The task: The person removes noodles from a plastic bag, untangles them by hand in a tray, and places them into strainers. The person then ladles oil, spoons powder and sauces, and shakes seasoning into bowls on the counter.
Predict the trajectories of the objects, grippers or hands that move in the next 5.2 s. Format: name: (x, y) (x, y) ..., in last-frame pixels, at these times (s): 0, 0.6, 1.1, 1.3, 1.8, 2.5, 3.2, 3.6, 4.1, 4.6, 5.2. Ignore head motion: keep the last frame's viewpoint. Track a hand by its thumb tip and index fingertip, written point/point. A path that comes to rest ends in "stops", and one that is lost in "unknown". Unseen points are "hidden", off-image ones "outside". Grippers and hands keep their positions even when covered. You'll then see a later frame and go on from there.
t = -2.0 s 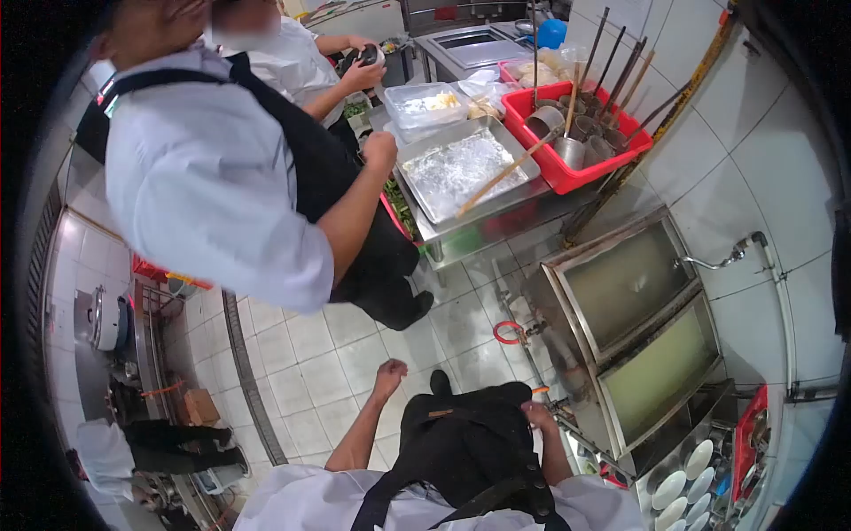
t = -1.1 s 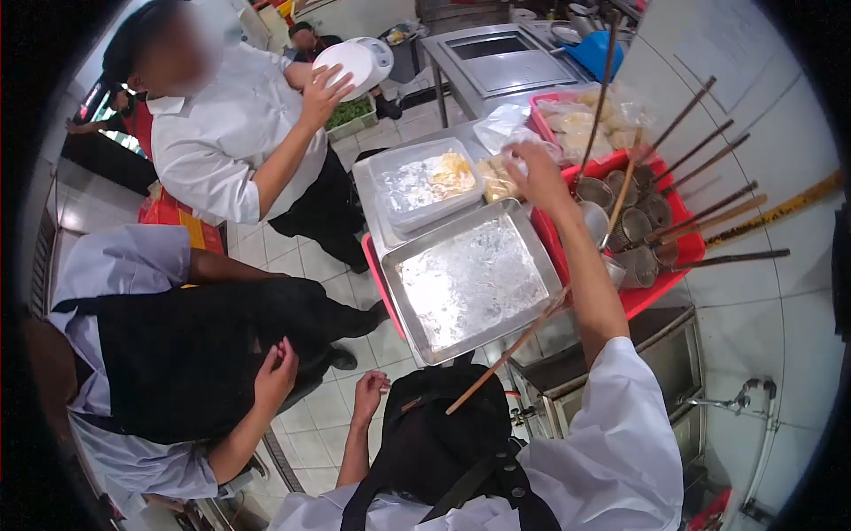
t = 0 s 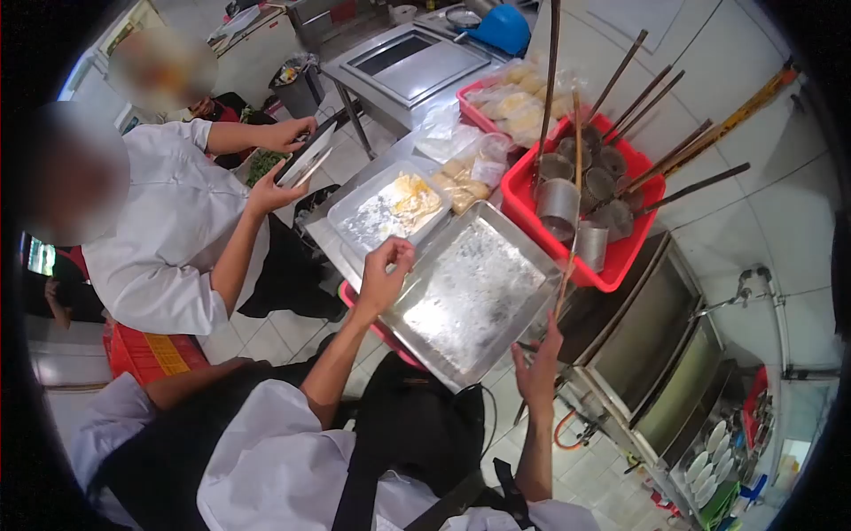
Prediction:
clear plastic noodle bag: hidden (538, 69) (552, 71) (550, 72) (534, 50) (428, 223) (468, 300) (459, 315) (470, 298) (463, 323) (452, 332)
wide mesh strainer with long wooden handle: (557, 207) (558, 219) (558, 236) (561, 239) (559, 225) (558, 207) stops
left hand: (412, 252)/(413, 250) (516, 74)/(521, 54) (543, 67)/(546, 56) (547, 58)/(551, 51) (531, 31)/(530, 28) (471, 157)/(459, 159) (458, 323)/(467, 329) (449, 319)/(462, 342) (461, 304)/(474, 330) (461, 333)/(467, 342) (440, 354)/(440, 358)
right hand: (518, 346)/(552, 313) (537, 353)/(572, 341) (544, 347)/(574, 337) (543, 343)/(568, 340) (541, 325)/(569, 318) (499, 258)/(473, 223) (485, 343)/(504, 349) (493, 331)/(496, 343) (500, 304)/(504, 317) (489, 329)/(494, 337) (447, 337)/(449, 333)

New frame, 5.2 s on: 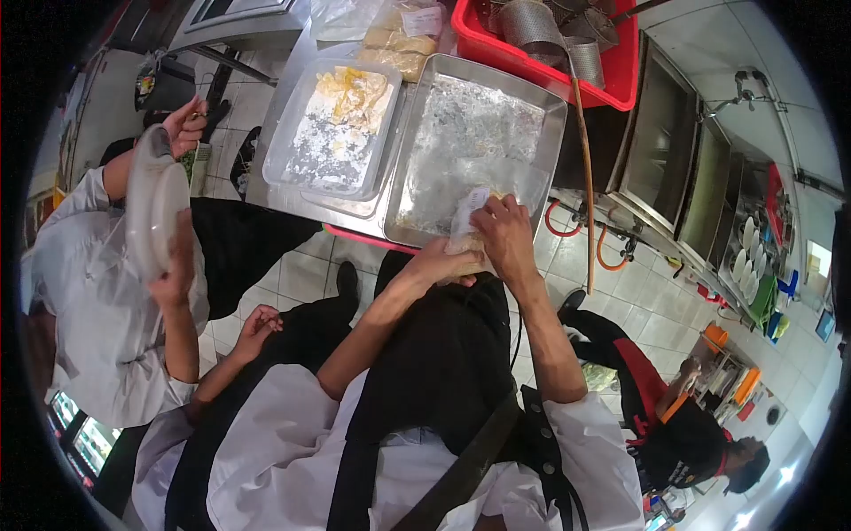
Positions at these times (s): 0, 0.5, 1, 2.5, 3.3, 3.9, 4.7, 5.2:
clear plastic noodle bag: (481, 219) (492, 230) (491, 230) (565, 179) (520, 65) (495, 41) outside hidden
left hand: (482, 253)/(481, 254) (476, 241)/(464, 236) (474, 220)/(476, 218) (494, 233)/(495, 222) (451, 117)/(448, 115) (438, 97)/(442, 78) outside outside
right hand: (478, 227)/(478, 221) (499, 231)/(502, 231) (518, 225)/(520, 226) (637, 214)/(615, 189) (567, 122)/(566, 116) (535, 88)/(527, 93) (506, 182)/(527, 162) (514, 174)/(528, 153)

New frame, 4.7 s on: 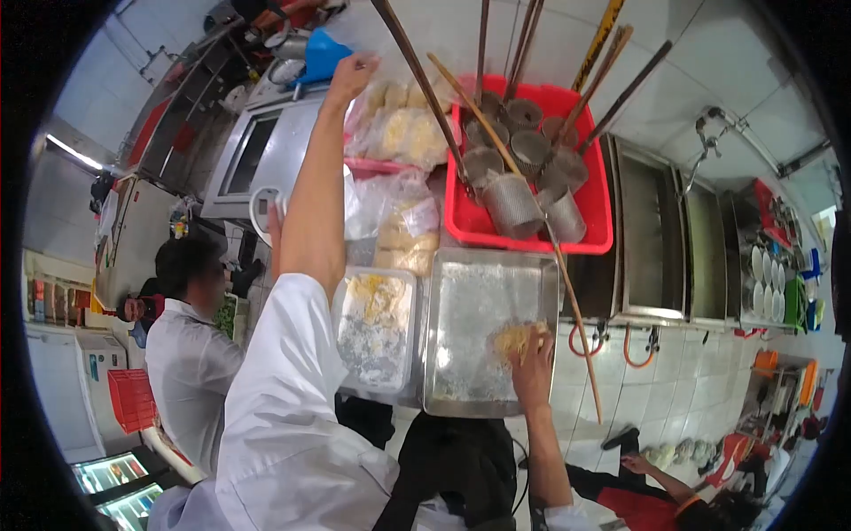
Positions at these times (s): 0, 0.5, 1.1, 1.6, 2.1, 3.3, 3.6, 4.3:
portion of yellow noodles: (516, 344) (518, 338) (496, 350) (489, 336) (489, 332) (502, 337) (506, 338) (510, 317)
left hand: (372, 57)/(365, 57) (336, 213)/(336, 200) (495, 361)/(495, 346) (494, 335)/(486, 325) (491, 340)/(494, 317) (493, 348)/(490, 334) (495, 346)/(492, 326) (515, 320)/(502, 305)
right hand: (517, 352)/(532, 331) (522, 345)/(530, 325) (510, 354)/(514, 341) (523, 337)/(521, 325) (507, 335)/(512, 326) (528, 322)/(524, 318) (544, 311)/(540, 304) (525, 303)/(522, 300)

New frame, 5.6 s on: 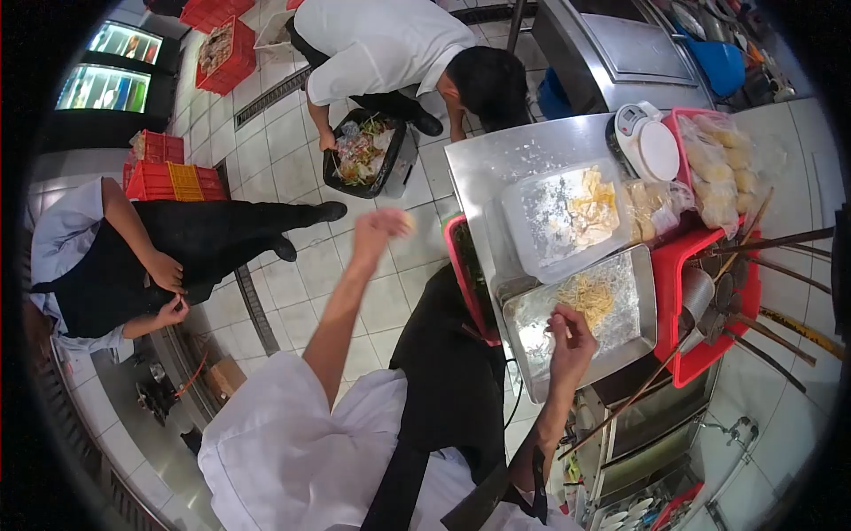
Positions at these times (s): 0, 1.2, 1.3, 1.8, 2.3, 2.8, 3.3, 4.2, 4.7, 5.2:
portion of yellow noodles: (564, 319) (558, 360) (553, 355) (572, 350) (564, 349) (564, 349) (564, 349) (556, 361) (631, 336) (621, 323)
portion of yellow noodles: (589, 296) (589, 296) (589, 304) (599, 315) (591, 299) (591, 299) (591, 299) (614, 322) (582, 328) (581, 336)
wide mesh strainer with long wooden handle: (697, 295) (697, 295) (697, 295) (697, 295) (705, 322) (697, 319) (692, 303) (696, 311) stops
mesh strainer with light wooden handle: (689, 335) (689, 335) (689, 335) (689, 335) (689, 335) (689, 335) (688, 323) (711, 382) stops
mesh strainer with dark wooden handle: (709, 262) (709, 262) (709, 262) (709, 262) (709, 262) (720, 281) (714, 276) (705, 268) stops
left hand: (397, 222)/(404, 216) (587, 310)/(599, 305) (592, 332)/(606, 329) (619, 341)/(635, 326) (739, 285)/(750, 234) (772, 336)/(787, 325) (763, 314)/(764, 312) (614, 338)/(614, 321) (573, 336)/(577, 322) (572, 355)/(578, 331)
right hand: (556, 317)/(557, 310) (560, 373)/(582, 370) (552, 377)/(570, 373) (567, 369)/(593, 367) (656, 451)/(657, 440) (794, 396)/(776, 389) (711, 285)/(712, 283) (571, 374)/(588, 365) (637, 358)/(653, 351) (624, 343)/(634, 340)

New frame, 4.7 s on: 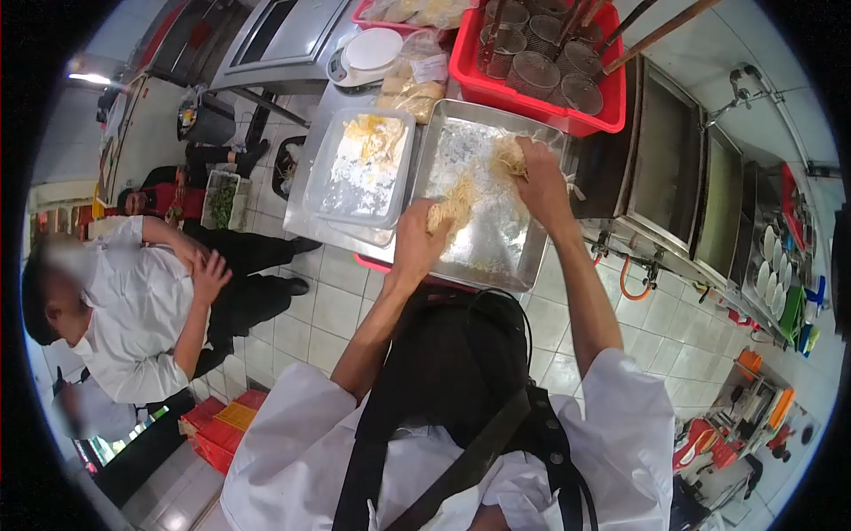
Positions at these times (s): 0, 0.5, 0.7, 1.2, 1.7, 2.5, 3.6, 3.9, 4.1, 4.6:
portion of yellow noodles: (509, 158) (495, 161) (497, 161) (497, 139) (494, 123) (502, 135) (531, 111) (541, 128) (506, 147) (521, 142)
portion of yellow noodles: (452, 208) (459, 213) (439, 215) (450, 227) stops
left hand: (448, 222)/(438, 211) (471, 233)/(455, 213) (484, 216)/(458, 174) (492, 134)/(506, 123) (498, 128)/(507, 122) (518, 143)/(533, 113) (531, 190)/(526, 148) (517, 161)/(515, 146) (523, 142)/(529, 131) (487, 148)/(483, 132)
right hand: (522, 164)/(524, 142) (503, 171)/(508, 157) (494, 142)/(508, 129) (506, 108)/(516, 92) (509, 78)/(521, 74) (523, 114)/(509, 91) (527, 74)/(528, 66) (570, 94)/(574, 80) (521, 136)/(514, 117) (561, 77)/(559, 80)

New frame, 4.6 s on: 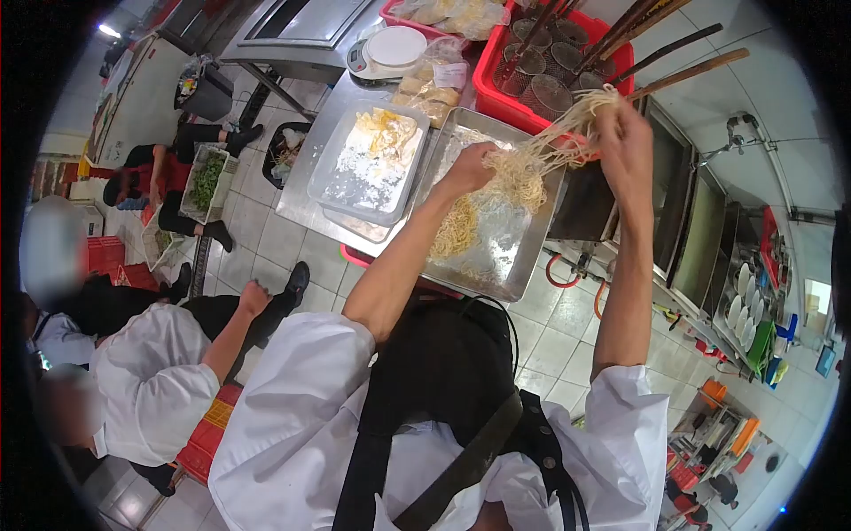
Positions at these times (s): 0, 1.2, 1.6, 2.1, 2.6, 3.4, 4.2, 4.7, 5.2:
portion of yellow noodles: (539, 159) (509, 181) stops
portion of yellow noodles: (455, 228) (459, 217) (480, 224) (478, 232) (461, 248) (461, 243) (469, 241) (482, 245) (479, 246)
left hand: (496, 160)/(494, 145) (466, 237)/(462, 221) (464, 232)/(467, 208) (466, 232)/(468, 215) (447, 241)/(451, 211) (439, 248)/(446, 231) (456, 252)/(467, 224) (473, 244)/(479, 227) (450, 253)/(456, 233)
right hand: (594, 108)/(590, 110) (500, 235)/(493, 203) (489, 221)/(499, 201) (497, 216)/(512, 216) (473, 253)/(481, 241) (478, 249)/(486, 233) (490, 255)/(486, 236) (506, 236)/(508, 232) (472, 252)/(482, 231)

